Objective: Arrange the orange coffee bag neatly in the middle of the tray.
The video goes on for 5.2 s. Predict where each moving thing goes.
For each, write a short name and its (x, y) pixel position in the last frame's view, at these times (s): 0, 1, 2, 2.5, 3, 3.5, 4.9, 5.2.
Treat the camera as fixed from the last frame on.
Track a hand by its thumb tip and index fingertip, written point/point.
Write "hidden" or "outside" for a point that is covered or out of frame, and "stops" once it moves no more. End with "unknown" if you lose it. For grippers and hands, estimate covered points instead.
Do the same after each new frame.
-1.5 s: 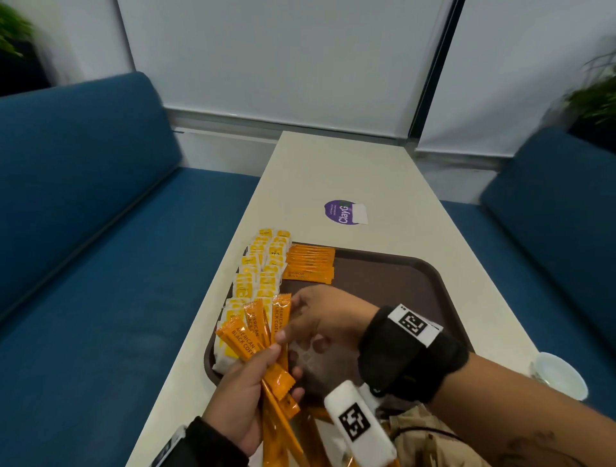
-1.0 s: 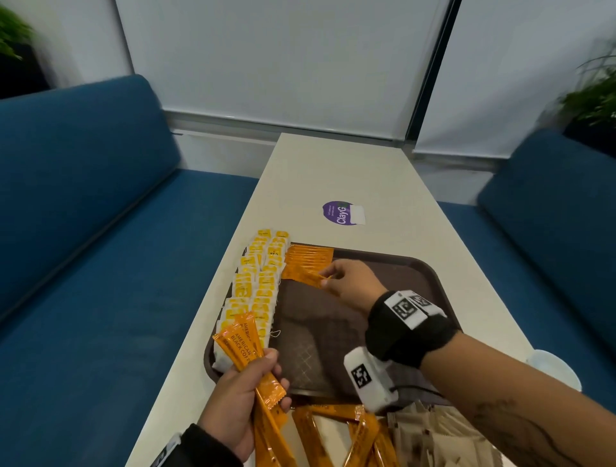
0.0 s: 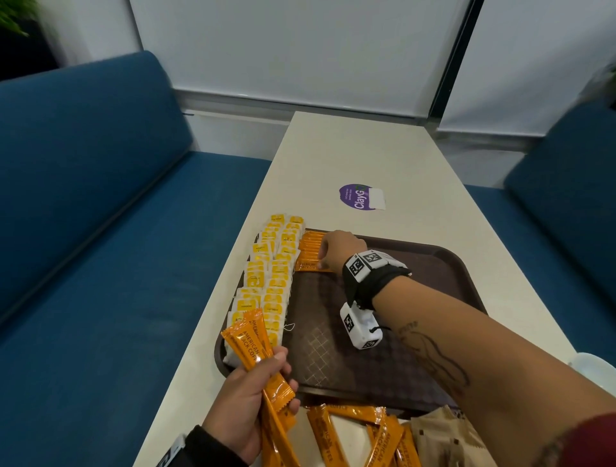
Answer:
bunch of orange coffee sticks: (265, 371) (285, 380) (263, 351) (259, 341) (262, 352) (263, 354) (276, 351) (259, 347)
orange coffee stick: (311, 267) (325, 272) (325, 272) (325, 272) (325, 272) hidden hidden hidden
orange coffee stick: hidden hidden (315, 308) (333, 330) (331, 295) (317, 273) (322, 277) (322, 277)
orange coffee stick: hidden hidden hidden hidden hidden hidden (304, 336) (323, 340)
left hand: (286, 348)/(294, 356) (312, 376)/(316, 372) (279, 324)/(295, 327) (291, 339)/(294, 331) (291, 348)/(293, 342) (291, 363)/(294, 356) (303, 354)/(318, 355) (291, 343)/(312, 338)
right hand: (317, 265)/(320, 257) (283, 356)/(287, 354) (319, 307)/(329, 294) (335, 303)/(342, 314) (350, 296)/(353, 291) (324, 270)/(329, 268) (305, 324)/(311, 316) (356, 323)/(361, 323)

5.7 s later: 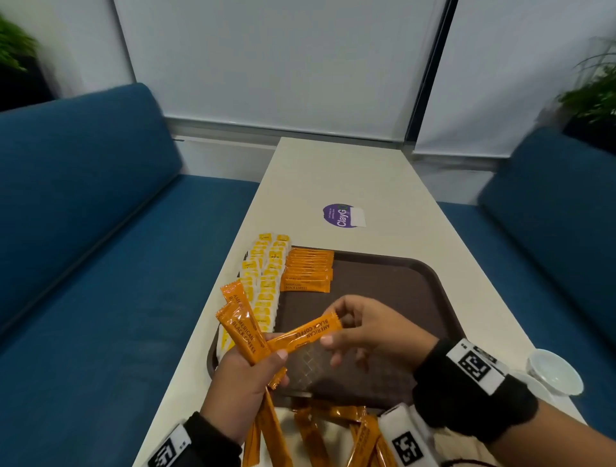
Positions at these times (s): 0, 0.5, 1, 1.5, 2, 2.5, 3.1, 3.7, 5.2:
bunch of orange coffee sticks: (252, 349) (252, 352) (249, 359) (251, 355) (253, 352) (265, 353) (253, 351) (247, 355) (260, 363)
orange coffee stick: (304, 334) (301, 294) (305, 292) (302, 290) (299, 291) (302, 292) (307, 295) hidden hidden
orange coffee stick: hidden hidden hidden hidden hidden (267, 302) (294, 346) (314, 289) hidden
left hand: (281, 342)/(286, 339) (279, 354)/(288, 355) (276, 365)/(280, 368) (278, 363)/(281, 367) (281, 360)/(285, 367) (292, 356)/(310, 368) (276, 329)/(281, 352) (256, 332)/(277, 351) (274, 334)/(297, 356)
right hand: (320, 340)/(322, 321) (294, 312)/(297, 308) (315, 286)/(316, 284) (310, 284)/(322, 279) (306, 291)/(316, 277) (264, 302)/(267, 310) (288, 350)/(298, 352) (322, 291)/(325, 289) (267, 298)/(273, 312)

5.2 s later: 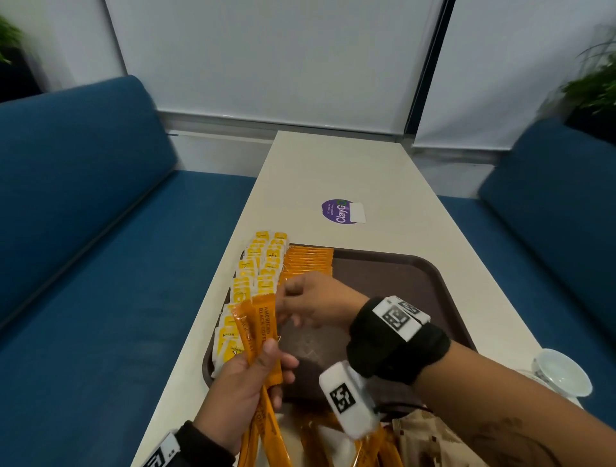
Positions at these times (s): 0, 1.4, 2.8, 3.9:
orange coffee stick: (267, 327) (299, 300) hidden hidden
left hand: (272, 340)/(297, 362) (254, 343)/(279, 367) (263, 352)/(288, 379) (261, 351)/(286, 376)
right hand: (264, 301)/(271, 316) (295, 294)/(297, 289) (298, 311)/(304, 300) (293, 292)/(293, 287)

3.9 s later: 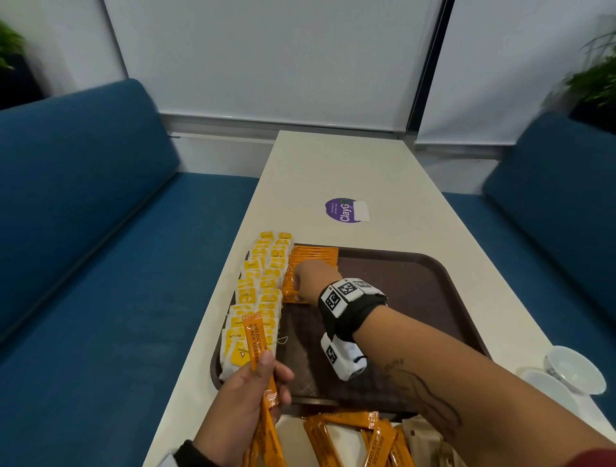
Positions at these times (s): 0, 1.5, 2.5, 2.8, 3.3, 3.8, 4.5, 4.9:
bunch of orange coffee sticks: (262, 377) (287, 436) (264, 423) (265, 423) hidden hidden hidden hidden
orange coffee stick: (298, 299) (314, 314) hidden hidden hidden hidden hidden hidden
orange coffee stick: hidden (314, 368) (305, 302) (305, 304) (315, 318) hidden hidden hidden
orange coffee stick: hidden hidden hidden hidden (288, 410) (317, 327) (306, 310) (304, 309)
left hand: (269, 352)/(295, 377) (289, 341)/(294, 351) (249, 339)/(267, 355) (250, 338)/(267, 355) (244, 317)/(264, 339) (247, 372)/(253, 347) (255, 383)/(259, 358) (256, 379)/(259, 357)
right hand: (298, 292)/(299, 287) (312, 380)/(311, 372) (312, 304)/(324, 293) (314, 307)/(327, 279) (289, 401)/(295, 389) (337, 323)/(336, 320) (313, 303)/(323, 297) (312, 303)/(327, 292)

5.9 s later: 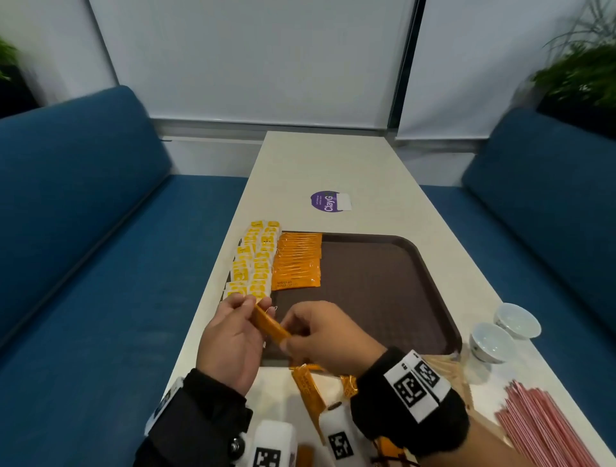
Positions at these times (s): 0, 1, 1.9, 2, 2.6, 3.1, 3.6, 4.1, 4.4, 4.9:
orange coffee stick: (271, 326) (288, 336) (293, 287) (292, 288) (288, 288) (296, 289) stops
left hand: (249, 300)/(249, 292) (284, 336)/(293, 336) (230, 355)/(233, 329) (230, 354)/(232, 327) (232, 352)/(231, 326) (280, 400)/(283, 360) outside/(309, 430) (285, 424)/(297, 421) (315, 406)/(314, 394) (339, 381)/(324, 393)
right hand: (279, 343)/(279, 336) (302, 332)/(292, 321) (293, 286)/(303, 280) (292, 287)/(302, 280) (288, 288)/(298, 276) (327, 308)/(334, 298) outside (357, 420)/(356, 434) (353, 402)/(355, 397) (337, 398)/(339, 382)

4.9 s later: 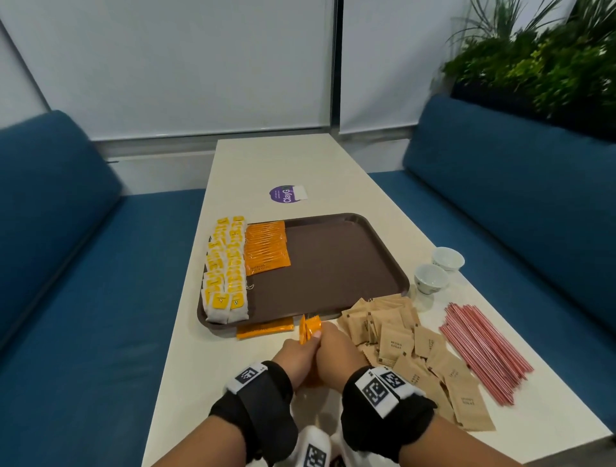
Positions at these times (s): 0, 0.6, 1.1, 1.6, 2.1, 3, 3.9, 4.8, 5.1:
orange coffee stick: (266, 328) (266, 328) (254, 334) (279, 361) (286, 265) (262, 273) (263, 267) (267, 262) (267, 262)
bunch of orange coffee sticks: (310, 339) (298, 342) (216, 333) (229, 338) (239, 333) (239, 324) (240, 322) (216, 297) (210, 299)
orange coffee stick: hidden hidden hidden hidden hidden hidden hidden (255, 323) (262, 301)
left hand: (315, 327)/(305, 345) (313, 333)/(314, 347) (235, 336)/(242, 334) (247, 348)/(251, 345) (258, 337)/(261, 338) (259, 323)/(262, 324) (263, 319)/(264, 319) (247, 286)/(251, 292) (241, 290)/(243, 295)
right hand: (315, 341)/(316, 331) (308, 349)/(291, 345) (280, 332)/(266, 328) (286, 358)/(289, 344) (294, 263)/(290, 261) (264, 267)/(266, 265) (254, 258)/(261, 253) (251, 327)/(263, 323) (263, 307)/(267, 300)

